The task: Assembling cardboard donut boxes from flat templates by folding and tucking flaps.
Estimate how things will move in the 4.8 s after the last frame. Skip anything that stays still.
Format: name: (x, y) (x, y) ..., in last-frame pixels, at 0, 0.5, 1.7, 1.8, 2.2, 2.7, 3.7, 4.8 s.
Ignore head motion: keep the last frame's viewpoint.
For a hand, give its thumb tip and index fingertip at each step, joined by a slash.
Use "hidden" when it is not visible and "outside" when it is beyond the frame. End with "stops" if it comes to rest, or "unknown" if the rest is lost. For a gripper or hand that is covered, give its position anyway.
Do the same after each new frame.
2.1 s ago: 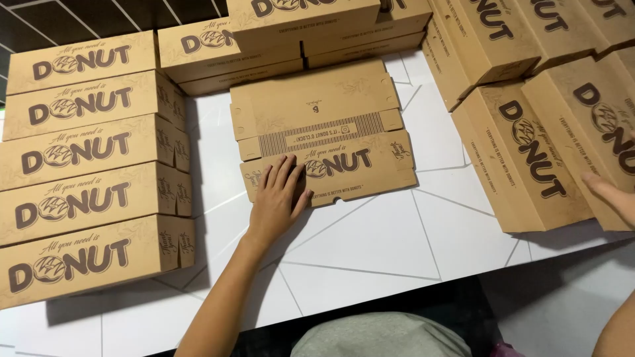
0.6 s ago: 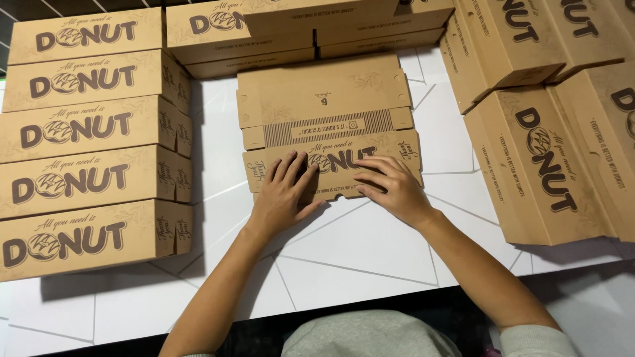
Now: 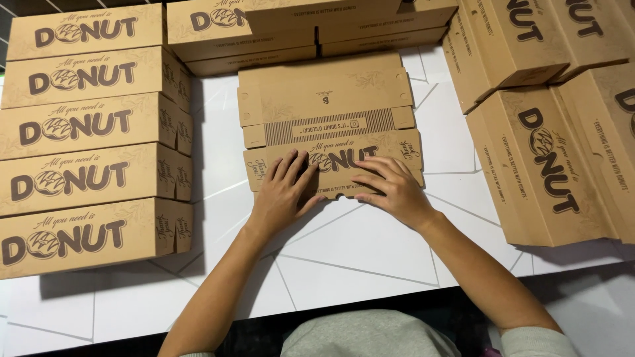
brown cardboard donut box template: (328, 127) (329, 127) (330, 127) (329, 125) (330, 124) (351, 148) (337, 173) (326, 140)
left hand: (324, 197)/(316, 165) (322, 200)/(315, 171) (248, 155)/(245, 146) (249, 159)/(247, 147) (259, 167)/(249, 142) (208, 146)/(213, 147) (251, 162)/(236, 163) (249, 171)/(235, 142)
right hand: (355, 197)/(353, 180) (358, 192)/(360, 183) (415, 158)/(418, 140) (417, 158)/(417, 140) (414, 154)/(419, 134) (505, 153)/(512, 138) (419, 139)/(430, 158) (391, 166)/(393, 142)

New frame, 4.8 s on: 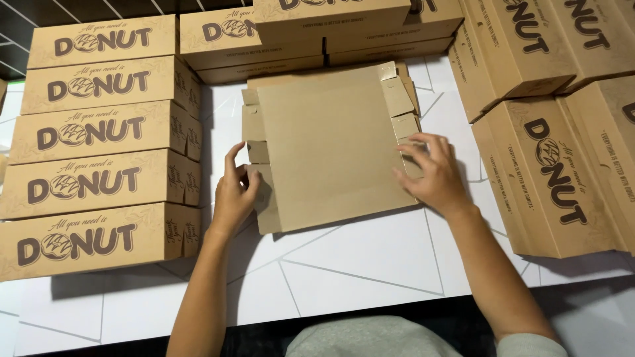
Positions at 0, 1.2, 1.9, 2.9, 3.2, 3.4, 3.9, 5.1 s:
brown cardboard donut box template: (332, 147) (336, 123) (332, 125) stops
left hand: (255, 176)/(242, 147) (260, 187)/(262, 181) (248, 187)/(252, 179) (260, 179)/(259, 169) (270, 183)/(267, 173) (272, 178)/(265, 173) (269, 172)/(269, 168) (272, 173)/(269, 173)
right hand: (396, 173)/(398, 149) (425, 179)/(422, 167) (408, 184)/(402, 168) (412, 178)/(409, 155) (411, 178)/(414, 168) (407, 177)/(407, 169) (405, 163)/(399, 160) (407, 154)/(410, 171)

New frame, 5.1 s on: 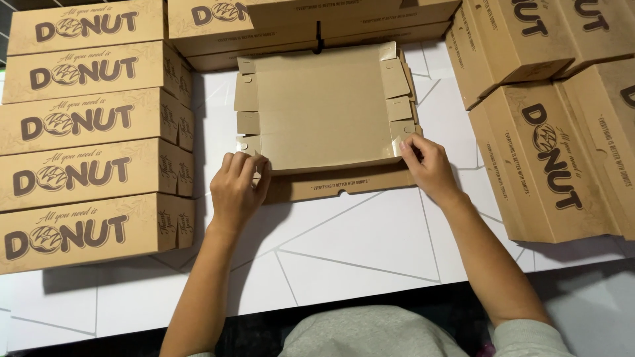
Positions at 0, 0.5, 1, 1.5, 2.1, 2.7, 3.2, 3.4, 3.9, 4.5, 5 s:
left hand: (266, 163)/(263, 164) (388, 170)/(395, 143) (393, 161)/(409, 139) (390, 163)/(400, 145) (389, 163)/(396, 147) (389, 163)/(394, 142) (389, 164)/(395, 143) (390, 163)/(395, 147) (389, 164)/(392, 146) (388, 163)/(389, 154) (389, 163)/(392, 150)
right hand: (402, 142)/(406, 159) (404, 141)/(405, 155) (420, 142)/(423, 147) (419, 138)/(421, 138) (425, 134)/(416, 147) (411, 146)/(405, 149) (411, 144)/(405, 150) (412, 145)/(405, 150) (412, 145)/(407, 150) (408, 151)/(405, 152) (406, 147)/(404, 152)

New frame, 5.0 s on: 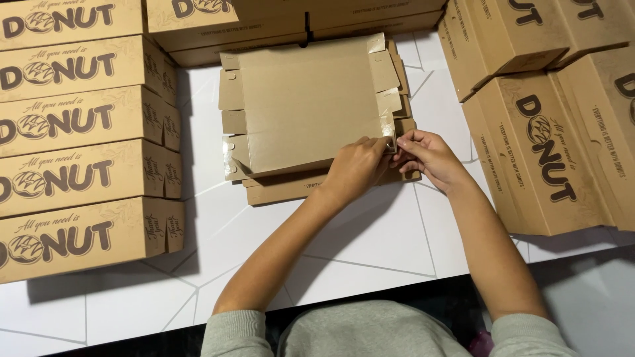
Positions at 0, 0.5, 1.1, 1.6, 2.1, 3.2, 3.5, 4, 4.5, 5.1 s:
left hand: (383, 157)/(386, 144) (384, 163)/(390, 155) (384, 164)/(386, 147) (385, 166)/(385, 154) (212, 140)/(221, 133) (240, 152)/(246, 165) (250, 155)/(255, 165) (249, 154)/(256, 165) (253, 156)/(254, 166) (257, 161)/(249, 154)
right hand: (399, 141)/(397, 146) (395, 141)/(402, 164) (403, 134)/(408, 160) (392, 141)/(406, 161) (400, 140)/(412, 162) (290, 180)/(289, 165) (265, 185)/(249, 164) (269, 185)/(251, 163) (269, 184)/(251, 164) (275, 186)/(265, 170)

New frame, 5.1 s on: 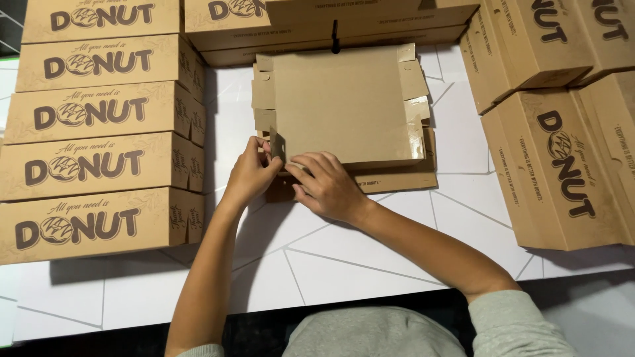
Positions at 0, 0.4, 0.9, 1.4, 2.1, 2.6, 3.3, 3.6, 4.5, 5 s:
brown cardboard donut box template: (339, 108) (339, 111) (337, 111) (336, 113) (336, 113) (336, 113) (338, 114) (340, 115) (343, 112) (350, 122)
left hand: (278, 160)/(270, 153) (275, 157)/(268, 149) (271, 161)/(267, 152) (274, 161)/(269, 154) (272, 165)/(269, 157) (276, 154)/(271, 155) (252, 115)/(278, 121) (279, 122)/(273, 123) (268, 113)/(261, 115) (297, 105)/(284, 119)
right hand: (295, 185)/(287, 169) (422, 126)/(432, 123) (413, 155)/(419, 138) (411, 155)/(419, 141) (414, 151)/(423, 141) (411, 140)/(423, 134) (425, 98)/(399, 109) (397, 110)/(407, 111) (405, 90)/(409, 92) (414, 89)/(411, 92)

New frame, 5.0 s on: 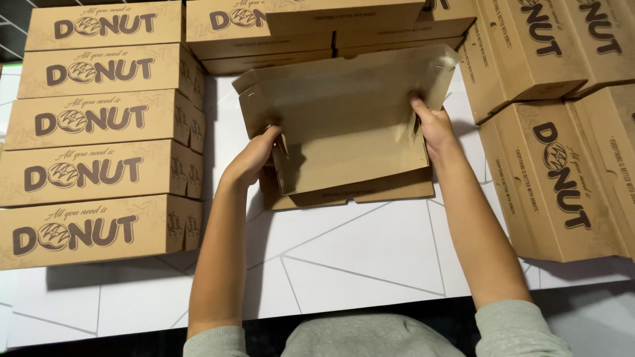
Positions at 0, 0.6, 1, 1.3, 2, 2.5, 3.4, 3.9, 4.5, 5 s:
brown cardboard donut box template: (347, 129) (345, 125) (344, 129) (343, 131) (338, 122) (335, 119) (321, 98) (311, 105) stops
left hand: (295, 113)/(283, 126) (278, 116)/(274, 115) (287, 111)/(281, 117) (293, 114)/(283, 116) (275, 106)/(268, 121) (272, 104)/(268, 119) (356, 135)/(365, 114) (369, 130)/(376, 121) (378, 132)/(377, 123) (363, 129)/(363, 130)
right hand: (411, 97)/(409, 100) (398, 103)/(397, 101) (390, 104)/(395, 111) (387, 108)/(394, 112) (408, 98)/(404, 104) (395, 98)/(394, 108) (383, 115)/(378, 112) (379, 124)/(366, 124) (371, 114)/(358, 123) (375, 131)/(379, 146)

